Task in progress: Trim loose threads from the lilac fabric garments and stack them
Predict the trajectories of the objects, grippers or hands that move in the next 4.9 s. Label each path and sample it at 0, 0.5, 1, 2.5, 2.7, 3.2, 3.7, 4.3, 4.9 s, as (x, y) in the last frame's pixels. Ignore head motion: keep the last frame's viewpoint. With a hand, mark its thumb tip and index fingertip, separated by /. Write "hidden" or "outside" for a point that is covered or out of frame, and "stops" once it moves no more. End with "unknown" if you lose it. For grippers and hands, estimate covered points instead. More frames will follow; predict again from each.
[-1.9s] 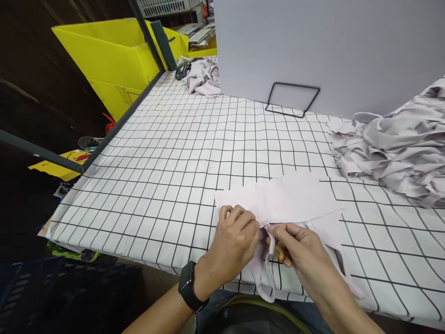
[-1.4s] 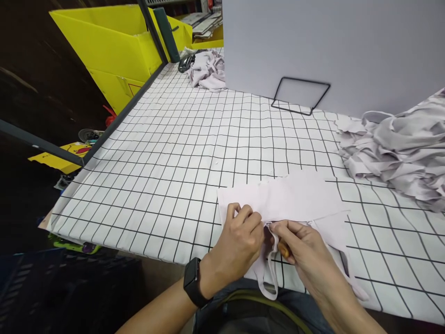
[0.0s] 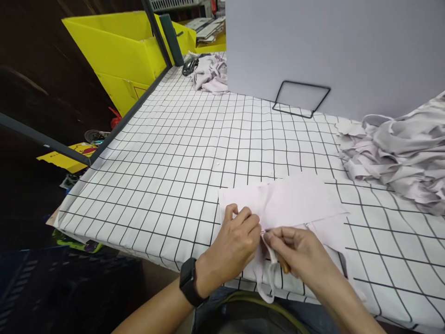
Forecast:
lilac strappy garment: (286, 206) (278, 213) (290, 189) (228, 198) (212, 190) (206, 195) (210, 196) stops
lilac strappy garment: hidden hidden hidden hidden hidden hidden outside (437, 220) (379, 244)
left hand: (253, 233)/(255, 243) (224, 196)/(220, 193) (211, 180)/(209, 172) (191, 179)/(198, 173) (242, 204)/(251, 198) (245, 208)/(255, 198) (332, 207)/(343, 206) (402, 222)/(401, 214) (353, 247)/(352, 257)
right hand: (262, 237)/(278, 260) (302, 176)/(313, 175) (362, 160)/(367, 149) (252, 211)/(245, 204) (234, 245)/(233, 231) (227, 294)/(225, 294) outside outside (443, 238)/(415, 242)

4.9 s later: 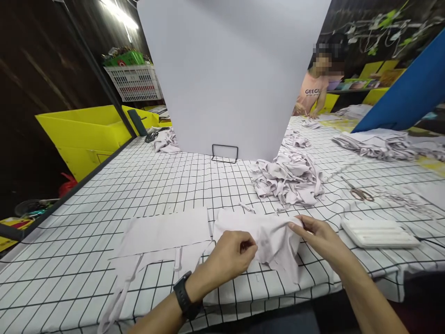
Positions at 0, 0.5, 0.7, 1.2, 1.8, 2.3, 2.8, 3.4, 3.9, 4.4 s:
lilac strappy garment: (268, 237) (261, 233) (262, 232) (267, 241) (265, 243) (297, 267) (314, 270) outside hidden hidden
left hand: (253, 243)/(256, 252) (228, 248)/(235, 242) (226, 241)/(232, 243) (227, 231)/(229, 237) (256, 219)/(258, 203) (317, 212)/(309, 217) (286, 201)/(285, 225) unknown
right hand: (287, 221)/(288, 229) (262, 259)/(257, 245) (265, 244)/(260, 250) (241, 215)/(240, 213) (254, 209)/(258, 220) (312, 202)/(313, 213) (346, 192)/(330, 192) (401, 244)/(318, 226) unknown

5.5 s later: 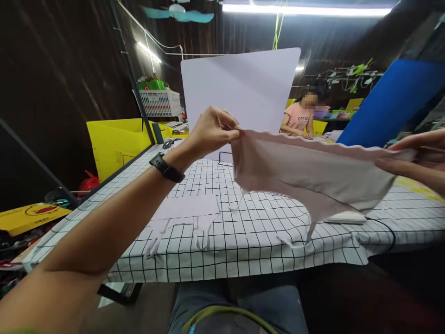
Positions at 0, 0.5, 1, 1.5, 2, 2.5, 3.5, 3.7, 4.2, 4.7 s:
lilac strappy garment: (313, 176) (347, 169) (267, 224) (262, 215) (251, 216) (252, 217) (261, 209) stops
left hand: (239, 135)/(239, 133) (259, 126)/(262, 111) (231, 204)/(232, 204) (246, 201)/(249, 198) (298, 231)/(294, 216) (297, 230)/(293, 216) (326, 240)/(323, 252) (313, 230)/(312, 244) (296, 239)/(303, 243) (292, 233)/(292, 237)

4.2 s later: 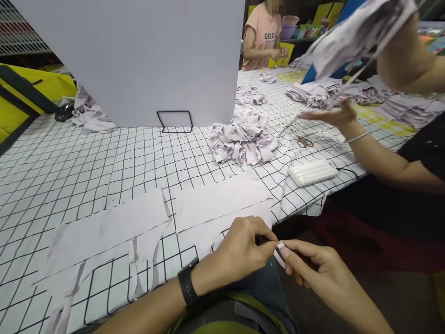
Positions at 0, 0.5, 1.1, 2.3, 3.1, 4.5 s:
lilac strappy garment: (222, 206) (222, 203) (225, 199) (219, 196) (217, 200) (217, 217)
small orange-handled tool: hidden hidden hidden (260, 213) (259, 223) outside
left hand: (274, 244)/(283, 250) (267, 238)/(268, 244) (261, 234)/(259, 239) (244, 202)/(241, 212) (242, 205)/(243, 213) (217, 244)/(216, 229)
right hand: (278, 248)/(268, 250) (275, 247)/(265, 247) (258, 235)/(261, 248) (247, 194)/(255, 209) (248, 201)/(252, 212) outside/(269, 331)

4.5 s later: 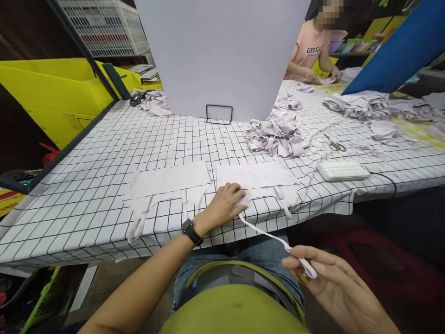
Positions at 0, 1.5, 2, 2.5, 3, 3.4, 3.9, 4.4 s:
lilac strappy garment: (256, 180) (259, 174) (257, 173) (256, 172) (255, 176) (259, 180) (272, 169) (161, 199)
small orange-handled tool: (302, 276) (264, 210) (254, 194) (253, 191) hidden hidden hidden hidden
left hand: (248, 206)/(248, 197) (247, 194)/(248, 192) (242, 183)/(242, 189) (242, 188)/(241, 193) (228, 188)/(236, 191) (221, 171)/(222, 169) (211, 170)/(212, 163) (81, 187)/(84, 187)
right hand: (313, 257)/(293, 252) (257, 194)/(257, 209) (247, 179)/(251, 194) (244, 175)/(250, 191) (268, 175)/(272, 191) (280, 160)/(285, 165) unknown

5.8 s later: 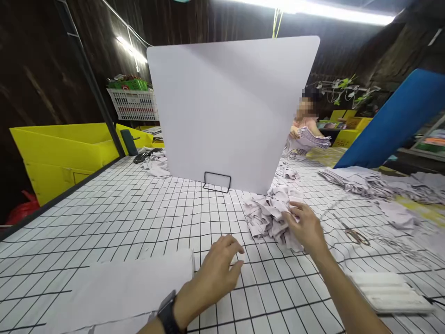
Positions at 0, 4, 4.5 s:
lilac strappy garment: (285, 218) (315, 257) hidden
left hand: (239, 259)/(245, 256) (221, 209)/(220, 218) unknown
right hand: (283, 212)/(281, 216) (385, 278)/(395, 289) unknown

